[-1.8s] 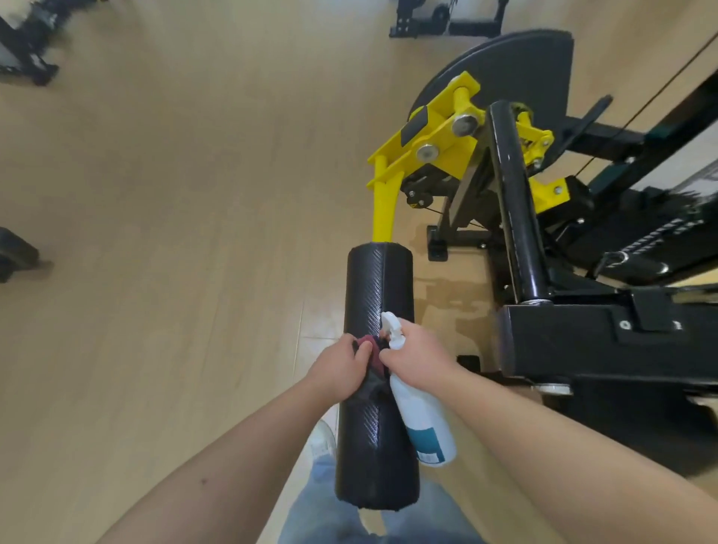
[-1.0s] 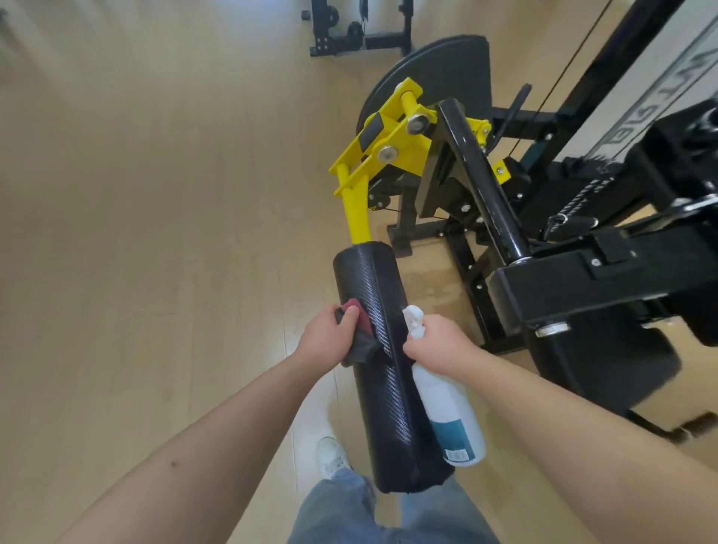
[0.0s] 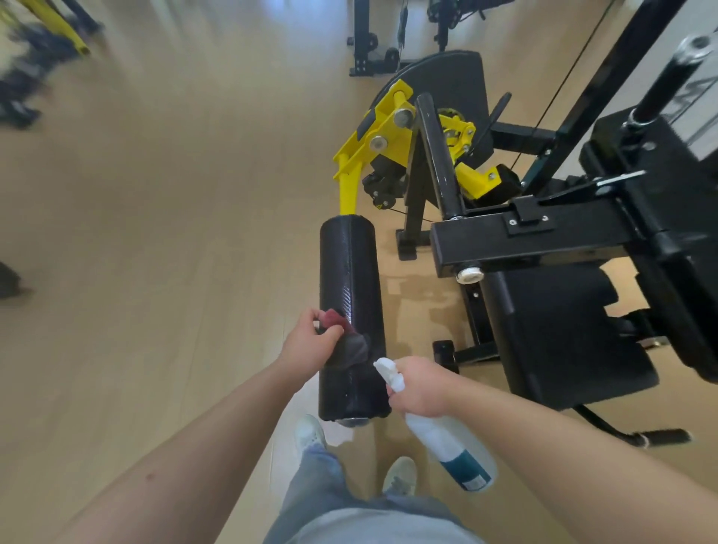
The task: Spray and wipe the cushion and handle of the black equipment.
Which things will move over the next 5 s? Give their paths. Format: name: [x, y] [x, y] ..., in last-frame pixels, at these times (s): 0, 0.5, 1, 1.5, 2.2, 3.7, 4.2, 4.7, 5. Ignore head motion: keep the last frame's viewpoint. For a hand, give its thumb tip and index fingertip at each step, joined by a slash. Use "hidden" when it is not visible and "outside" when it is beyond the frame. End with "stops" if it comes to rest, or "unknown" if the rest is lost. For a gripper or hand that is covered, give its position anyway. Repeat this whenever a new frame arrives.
white spray bottle with teal label: [443, 437] [438, 426] [438, 409] [437, 409] [409, 356] [413, 351] [429, 386] [428, 372] [425, 368]
dark gray and red cloth: [342, 339] [377, 373] [370, 371] [362, 383] [354, 353] [358, 288] [361, 390] [367, 344] [375, 341]
left hand: [341, 323]/[332, 323] [376, 383]/[371, 362] [356, 370]/[349, 347] [378, 404]/[368, 376] [365, 350]/[372, 324] [356, 293]/[364, 284] [366, 396]/[371, 390] [358, 324]/[355, 305] [384, 361]/[384, 347]
right hand: [390, 396]/[392, 387] [400, 386]/[395, 381] [400, 367]/[392, 351] [398, 370]/[393, 353] [382, 325]/[379, 307] [392, 317]/[390, 300] [403, 349]/[396, 332] [403, 336]/[398, 320] [401, 335]/[397, 321]

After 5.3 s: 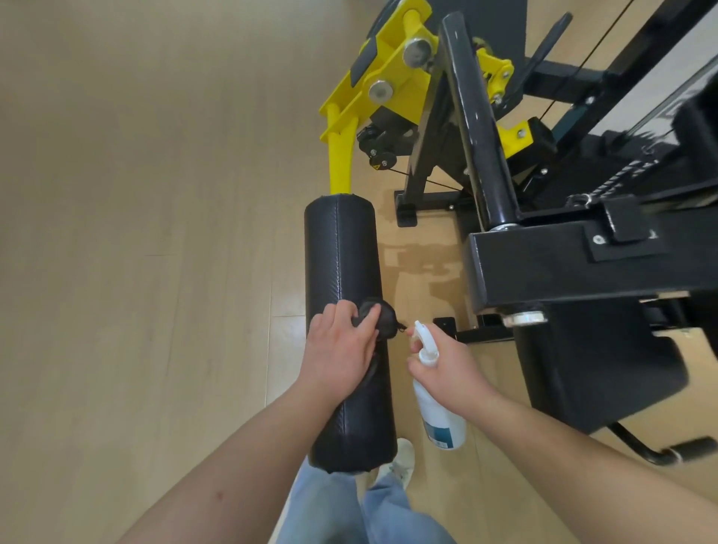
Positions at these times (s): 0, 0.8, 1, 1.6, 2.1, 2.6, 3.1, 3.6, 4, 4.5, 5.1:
white spray bottle with teal label: [438, 398] [413, 353] [421, 380] [440, 456] [426, 489] [392, 403] [394, 358] [447, 457] [471, 484] [468, 468] [432, 394]
dark gray and red cloth: [374, 320] [352, 262] [356, 297] [360, 454] [310, 413] [282, 352] [271, 307] [286, 325] [329, 380] [354, 445] [350, 339]
left hand: [368, 332]/[368, 306] [372, 272]/[354, 241] [370, 305]/[359, 282] [370, 444]/[355, 451] [315, 400]/[309, 436] [281, 339]/[293, 355] [268, 294]/[281, 312] [283, 310]/[301, 328] [324, 383]/[331, 377] [365, 458]/[359, 440] [351, 351]/[340, 342]
right hand: [407, 354]/[404, 334] [397, 312]/[397, 291] [401, 339]/[396, 316] [400, 409]/[391, 379] [380, 448]/[352, 389] [356, 344]/[348, 329] [351, 305]/[351, 296] [385, 420]/[387, 410] [411, 442]/[411, 438] [411, 425]/[417, 428] [391, 354]/[393, 353]

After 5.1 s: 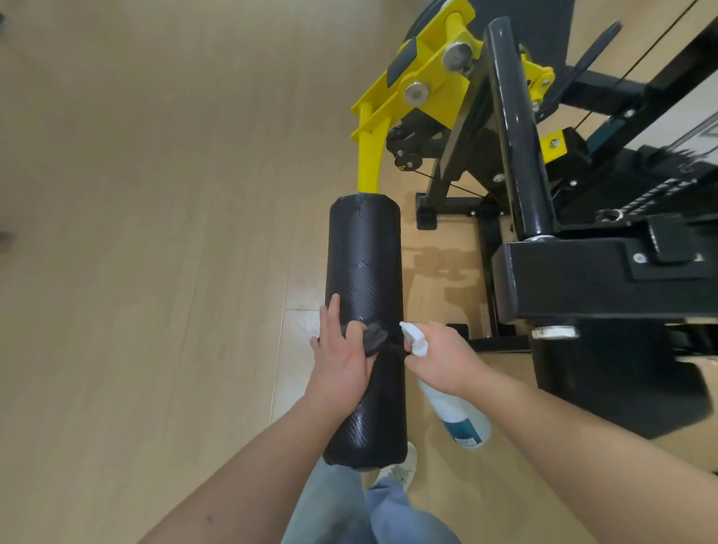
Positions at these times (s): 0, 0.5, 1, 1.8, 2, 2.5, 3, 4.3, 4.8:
white spray bottle with teal label: [448, 399] [425, 328] [433, 353] [442, 460] [445, 460] [474, 444] [451, 432] [433, 369] [455, 450]
dark gray and red cloth: [368, 338] [373, 195] [362, 251] [360, 462] [351, 459] [387, 376] [354, 329] [343, 275] [333, 361]
left hand: [368, 349]/[358, 340] [376, 199]/[364, 192] [368, 254]/[366, 260] [368, 475]/[358, 473] [368, 460]/[355, 472] [406, 398]/[402, 360] [371, 335]/[365, 299] [372, 284]/[374, 292] [359, 395]/[364, 396]
right hand: [409, 356]/[412, 355] [406, 288]/[403, 280] [410, 309]/[406, 295] [401, 410]/[391, 392] [402, 408]/[395, 391] [433, 390]/[424, 364] [414, 381]/[410, 359] [413, 326]/[407, 305] [417, 399]/[413, 372]

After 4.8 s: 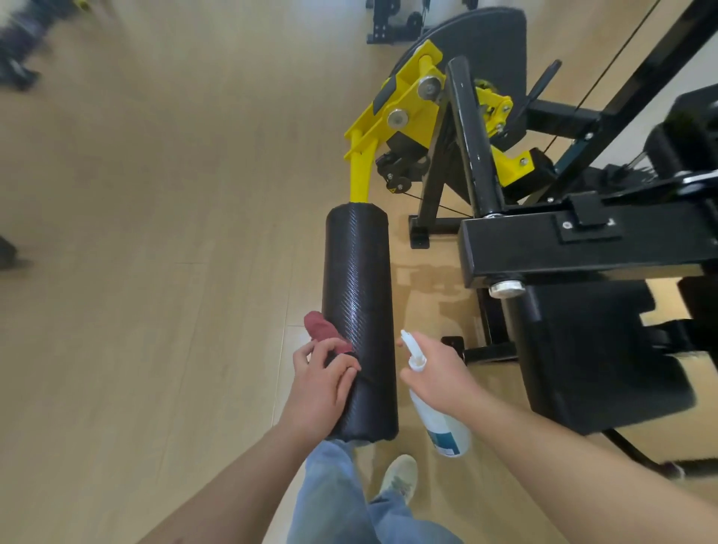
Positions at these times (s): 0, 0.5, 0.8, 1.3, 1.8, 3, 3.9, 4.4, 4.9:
white spray bottle with teal label: [435, 408] [452, 429] [447, 410] [430, 355] [416, 336] [436, 404] [394, 322] [399, 315] [436, 392]
dark gray and red cloth: [328, 335] [371, 358] [380, 338] [354, 230] [361, 249] [349, 315] [323, 299] [322, 273] [334, 300]
left hand: [350, 364]/[355, 367] [382, 407]/[386, 399] [389, 367]/[395, 342] [370, 236]/[359, 214] [367, 253]/[357, 254] [355, 314]/[356, 298] [326, 276]/[328, 274] [304, 249]/[311, 245] [347, 285]/[328, 268]
right hand: [401, 365]/[398, 343] [417, 385]/[409, 360] [414, 368]/[407, 343] [409, 320]/[406, 299] [399, 305]/[394, 287] [402, 347]/[401, 328] [362, 268]/[367, 258] [364, 266]/[368, 259] [389, 336]/[392, 321]

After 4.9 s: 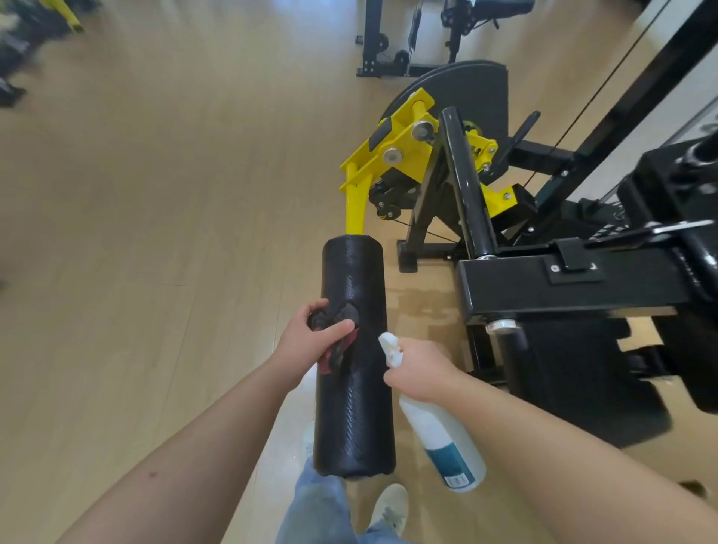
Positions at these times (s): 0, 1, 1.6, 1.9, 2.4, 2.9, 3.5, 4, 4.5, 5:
white spray bottle with teal label: [435, 426] [481, 501] [480, 494] [476, 489] [446, 441] [423, 391] [445, 444] [469, 475] [461, 451] [423, 373]
dark gray and red cloth: [335, 334] [379, 391] [368, 393] [354, 386] [356, 336] [358, 246] [362, 302] [369, 407] [379, 369] [370, 258]
left hand: [348, 320]/[328, 301] [361, 379]/[364, 349] [366, 398]/[359, 383] [383, 408]/[385, 376] [377, 345]/[382, 326] [381, 249]/[382, 247] [402, 333]/[387, 337] [409, 468]/[386, 457] [397, 405]/[384, 390] [391, 283]/[380, 276]
right hand: [389, 370]/[391, 354] [427, 444]/[426, 423] [428, 437]/[428, 423] [426, 434]/[425, 420] [408, 394]/[406, 385] [396, 354]/[399, 352] [412, 400]/[413, 391] [427, 423]/[424, 411] [416, 408]/[417, 400] [400, 339]/[401, 335]

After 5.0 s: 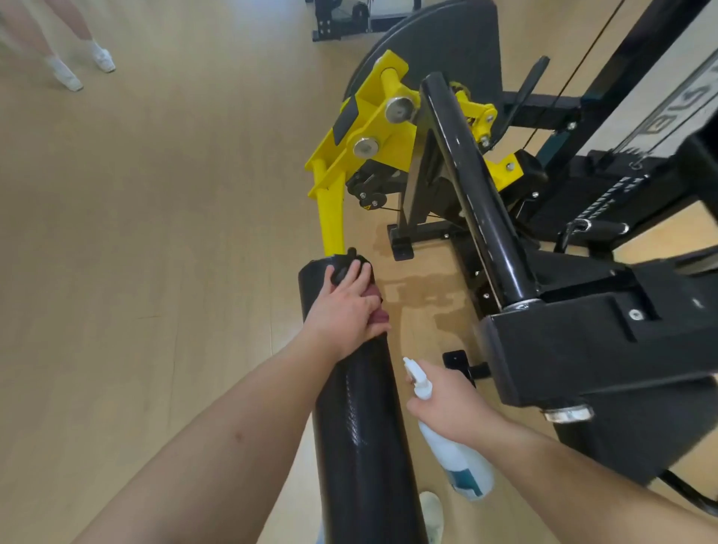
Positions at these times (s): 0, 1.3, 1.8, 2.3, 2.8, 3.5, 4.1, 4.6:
white spray bottle with teal label: [450, 442] [494, 525] outside outside [441, 478] [400, 394] [462, 519] outside
dark gray and red cloth: [359, 289] [372, 462] outside [349, 522] [311, 407] [292, 307] [319, 396] [338, 518]
left hand: [391, 320]/[375, 308] [406, 498]/[386, 489] outside [386, 539]/outside [335, 419]/[329, 433] [307, 304]/[304, 323] [336, 394]/[328, 411] [364, 514]/outside
right hand: [413, 397]/[414, 390] [443, 473]/[426, 440] [435, 541]/[435, 532] outside [382, 419]/[374, 382] [358, 338]/[363, 332] [393, 442]/[396, 426] outside

